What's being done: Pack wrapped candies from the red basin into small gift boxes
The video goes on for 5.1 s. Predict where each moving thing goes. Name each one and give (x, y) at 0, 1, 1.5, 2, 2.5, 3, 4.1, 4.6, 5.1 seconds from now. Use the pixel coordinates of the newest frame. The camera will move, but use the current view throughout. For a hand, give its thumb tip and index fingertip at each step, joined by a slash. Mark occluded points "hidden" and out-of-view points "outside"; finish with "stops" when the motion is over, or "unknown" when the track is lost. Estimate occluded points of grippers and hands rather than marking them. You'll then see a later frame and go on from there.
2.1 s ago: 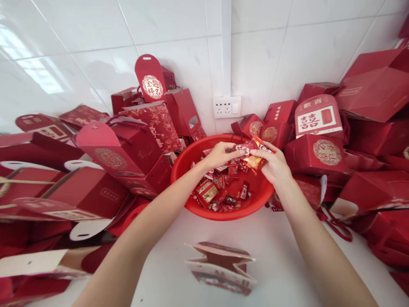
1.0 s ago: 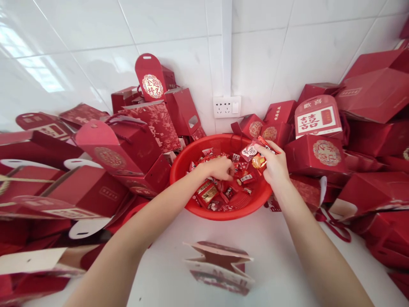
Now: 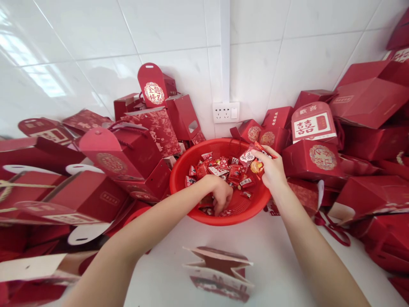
bunch of wrapped candies and snack packets: (256, 160) (256, 160) (256, 160) (255, 160) (261, 158) (256, 191) (261, 199) (264, 200) (279, 203)
small red wrapped candy: hidden hidden hidden hidden (221, 160) (207, 181) (215, 188) (212, 185) (222, 195)
left hand: (216, 219)/(219, 213) (227, 201)/(232, 203) (241, 185)/(247, 184) (243, 198)/(243, 198) (232, 169)/(225, 159) (222, 187)/(219, 169) (216, 198)/(221, 191) (215, 195)/(215, 172) (215, 239)/(214, 213)
right hand: (250, 150)/(256, 148) (250, 151)/(255, 149) (250, 151)/(255, 148) (250, 150)/(254, 148) (257, 147)/(260, 140) (243, 184)/(242, 165) (252, 193)/(248, 170) (256, 190)/(258, 161) (268, 189)/(274, 156)

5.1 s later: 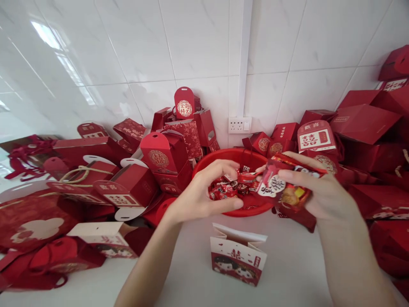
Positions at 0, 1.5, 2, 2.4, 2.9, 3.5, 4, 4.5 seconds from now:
red and white gift box with cartoon couple: (237, 257) (244, 246) (242, 249) (240, 249) (240, 249) (242, 250) (235, 239) (235, 244)
bunch of wrapped candies and snack packets: (286, 182) (261, 198) (257, 188) (249, 188) (252, 182) (269, 175) (235, 197) (233, 219)
left hand: (240, 209)/(241, 190) (233, 229)/(241, 218) (248, 226)/(227, 213) (241, 188)/(233, 196) (242, 189)/(237, 162) (236, 232)/(235, 241) (224, 211)/(228, 211) (221, 233)/(229, 220)
right hand: (278, 171)/(282, 155) (248, 183)/(252, 179) (249, 177)/(254, 174) (255, 176)/(264, 175) (258, 176)/(262, 170) (274, 173)/(279, 167) (242, 197)/(245, 190) (240, 215)/(233, 210)

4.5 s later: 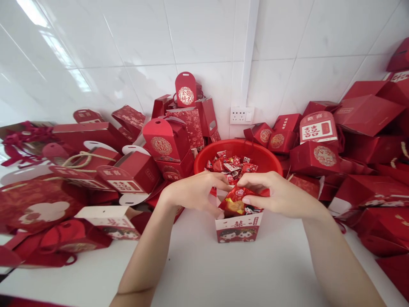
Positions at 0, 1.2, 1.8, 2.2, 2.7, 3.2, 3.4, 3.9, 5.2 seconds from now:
red and white gift box with cartoon couple: (237, 224) (235, 217) (236, 213) (237, 186) (246, 174) (241, 173) (246, 183) stops
left hand: (224, 215)/(231, 204) (222, 215)/(234, 205) (230, 186)/(237, 188) (222, 151)/(219, 141) (227, 156)/(221, 135) (229, 157)/(226, 139) (229, 158)/(229, 144) (230, 161)/(229, 154) (233, 161)/(236, 160)

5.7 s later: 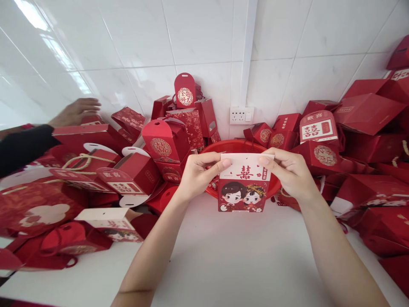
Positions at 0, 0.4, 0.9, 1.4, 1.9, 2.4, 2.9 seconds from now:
red and white gift box with cartoon couple: (243, 183) (245, 189) (245, 184) (244, 185) (243, 183) (246, 183) (257, 173)
left hand: (233, 161)/(232, 168) (229, 162)/(229, 170) (227, 156)/(232, 159) (229, 159)/(230, 161) (226, 155)/(227, 153) (228, 154)/(226, 153) (233, 148)/(226, 160)
right hand: (258, 159)/(259, 167) (261, 161)/(260, 170) (263, 157)/(264, 169) (260, 157)/(261, 169) (261, 163)/(262, 172) (260, 165)/(262, 177) (291, 154)/(280, 152)

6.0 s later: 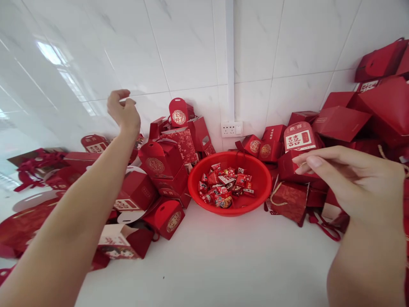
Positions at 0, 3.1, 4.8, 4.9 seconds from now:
red gift box with gold emblem and white interior: (302, 166) (258, 250) (205, 268) (210, 264)
left hand: (130, 105)/(128, 95) (229, 237)/(237, 219) unknown
right hand: (307, 158)/(304, 160) (270, 223)/(247, 225) (223, 251)/(217, 242) (222, 246)/(217, 242)

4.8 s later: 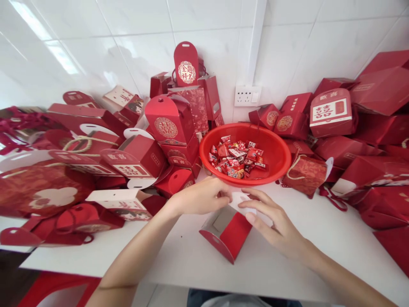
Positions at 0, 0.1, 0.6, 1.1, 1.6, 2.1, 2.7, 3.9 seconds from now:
red gift box with gold emblem and white interior: (229, 230) (235, 227) (240, 229) (238, 222) (239, 231) (238, 218) (236, 215) (236, 215)
right hand: (246, 216)/(237, 208) (247, 212)/(238, 208) (260, 233)/(252, 213) (257, 222)/(246, 194) (255, 218)/(246, 203) (259, 167)/(254, 166) (249, 150)/(247, 148) (291, 135)/(295, 131)

